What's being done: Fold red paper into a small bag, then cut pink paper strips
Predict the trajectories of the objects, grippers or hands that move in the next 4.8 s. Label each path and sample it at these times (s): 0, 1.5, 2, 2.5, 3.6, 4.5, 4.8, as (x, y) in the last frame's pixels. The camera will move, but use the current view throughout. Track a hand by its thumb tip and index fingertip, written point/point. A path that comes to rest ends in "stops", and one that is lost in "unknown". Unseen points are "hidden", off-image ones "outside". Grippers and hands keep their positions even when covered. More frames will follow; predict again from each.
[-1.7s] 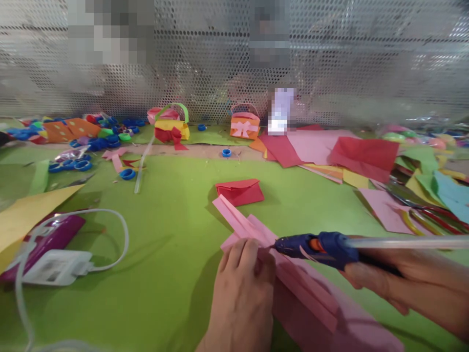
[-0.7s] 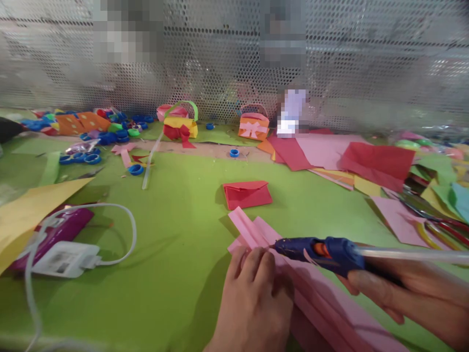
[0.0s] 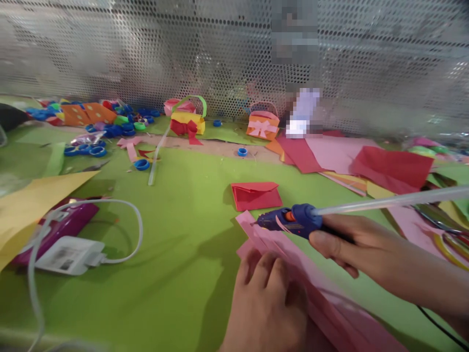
blue hot glue gun: (293, 219) (322, 247) (303, 207) outside outside stops
folded pink paper strip: (304, 282) (306, 286) (302, 288) (286, 275) (303, 290) (291, 238) (279, 238)
left hand: (291, 276)/(295, 272) (288, 276)/(294, 290) (293, 276)/(294, 288) (268, 273)/(272, 261) (285, 273)/(282, 285) (289, 238)/(283, 246) (279, 241)/(267, 254)
right hand: (300, 234)/(328, 258) (325, 260)/(335, 280) (308, 219)/(308, 242) outside (372, 326)/(340, 306) (299, 237)/(299, 252) (325, 241)/(327, 255)

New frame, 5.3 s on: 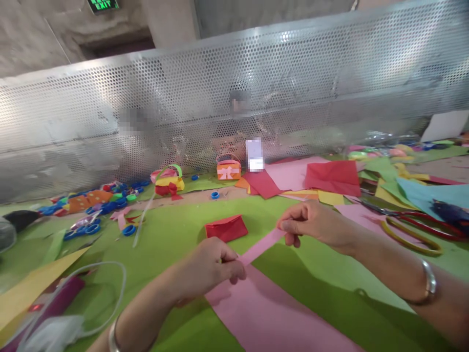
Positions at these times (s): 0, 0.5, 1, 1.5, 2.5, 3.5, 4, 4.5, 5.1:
folded pink paper strip: (243, 260) (245, 254) (258, 259) (268, 245) (257, 212) (204, 209) (209, 213) (195, 214) (194, 217)
yellow-handled scissors: (388, 222) (388, 222) (388, 222) (388, 222) (388, 222) (388, 222) (339, 224) (280, 226) (278, 252)
left hand: (247, 271)/(234, 288) (250, 261)/(242, 282) (260, 281)/(254, 299) (266, 281)/(250, 296) (236, 235)/(231, 251) (236, 228)/(243, 236) (244, 238)/(245, 236) (239, 233)/(240, 229) (241, 232)/(240, 231)
right hand: (275, 229)/(279, 236) (277, 212)/(280, 230) (271, 223)/(281, 236) (256, 263)/(272, 271) (297, 180)/(297, 189) (322, 201)/(319, 201) unknown

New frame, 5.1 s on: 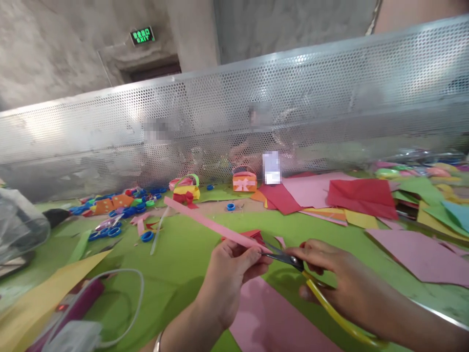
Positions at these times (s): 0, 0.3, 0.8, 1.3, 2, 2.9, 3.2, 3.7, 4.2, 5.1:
folded pink paper strip: (216, 227) (216, 226) (217, 226) (218, 227) (220, 227) (227, 226) (232, 228) (238, 233) (241, 238) (244, 240)
yellow-handled scissors: (306, 275) (306, 277) (306, 278) (307, 279) (307, 281) (307, 282) stops
left hand: (265, 248)/(263, 246) (270, 249)/(264, 249) (269, 252)/(262, 250) (263, 252)/(262, 250) (265, 252)/(261, 251) (268, 242)/(263, 252) (272, 245)/(267, 256) (278, 250)/(269, 261) (282, 255)/(281, 270) (265, 245)/(262, 254)
right hand: (292, 288)/(280, 261) (291, 289)/(278, 265) (293, 292)/(281, 273) (289, 285)/(283, 274) (293, 286)/(290, 280) (289, 287)/(290, 286) (290, 288)/(287, 287) (290, 290)/(286, 288) (291, 293)/(287, 291) (290, 291)/(292, 292)

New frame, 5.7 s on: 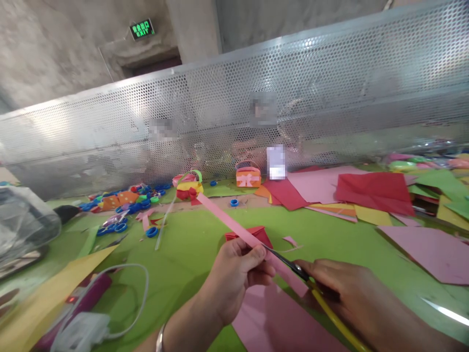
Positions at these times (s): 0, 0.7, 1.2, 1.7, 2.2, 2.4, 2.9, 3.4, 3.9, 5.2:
folded pink paper strip: (251, 240) (258, 242) (255, 242) (258, 245) (263, 251) (264, 251) (269, 257) (276, 261) (279, 265) (289, 275)
left hand: (275, 246)/(269, 256) (274, 246)/(267, 250) (264, 243)/(264, 247) (262, 246)/(266, 250) (266, 249)/(270, 255) (268, 250)/(270, 256) (285, 256)/(276, 265) (272, 243)/(267, 248) (263, 243)/(265, 249) (272, 252)/(279, 258)
right hand: (297, 289)/(297, 290) (305, 286)/(299, 289) (309, 285)/(294, 283) (319, 290)/(300, 287) (317, 284)/(297, 281) (317, 285)/(301, 286) (320, 284)/(299, 283) (318, 281)/(298, 281) (313, 288)/(296, 283) (320, 289)/(302, 291)

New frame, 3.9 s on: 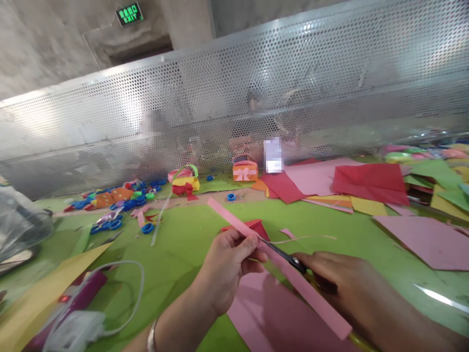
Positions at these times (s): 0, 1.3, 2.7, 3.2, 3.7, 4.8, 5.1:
folded pink paper strip: (275, 258) (285, 267) (291, 275) (293, 277) (293, 277) (295, 279) (296, 280)
left hand: (259, 237)/(261, 242) (268, 246)/(275, 251) (276, 252)/(282, 261) (277, 255)/(282, 265) (261, 240)/(263, 245) (267, 248)/(276, 255) (266, 249)/(275, 251)
right hand: (308, 279)/(292, 275) (315, 280)/(298, 283) (313, 280)/(295, 280) (308, 280)/(303, 292) unknown

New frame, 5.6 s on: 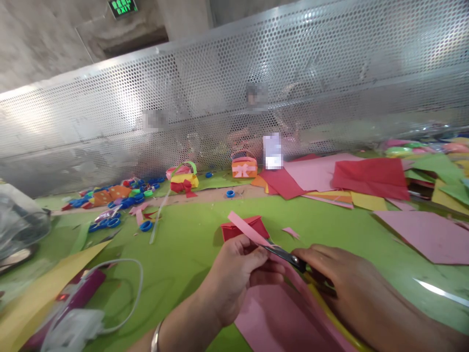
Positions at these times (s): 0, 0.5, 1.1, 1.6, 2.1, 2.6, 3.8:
folded pink paper strip: (296, 279) (296, 278) (298, 280) (299, 281) (299, 282) (300, 282) (297, 290)
left hand: (270, 249)/(280, 253) (271, 249)/(278, 257) (275, 252)/(282, 263) (280, 252)/(275, 257) (266, 239)/(269, 246) (272, 238)/(274, 249) (281, 256)/(274, 254)
right hand: (313, 273)/(294, 270) (310, 274)/(299, 278) unknown

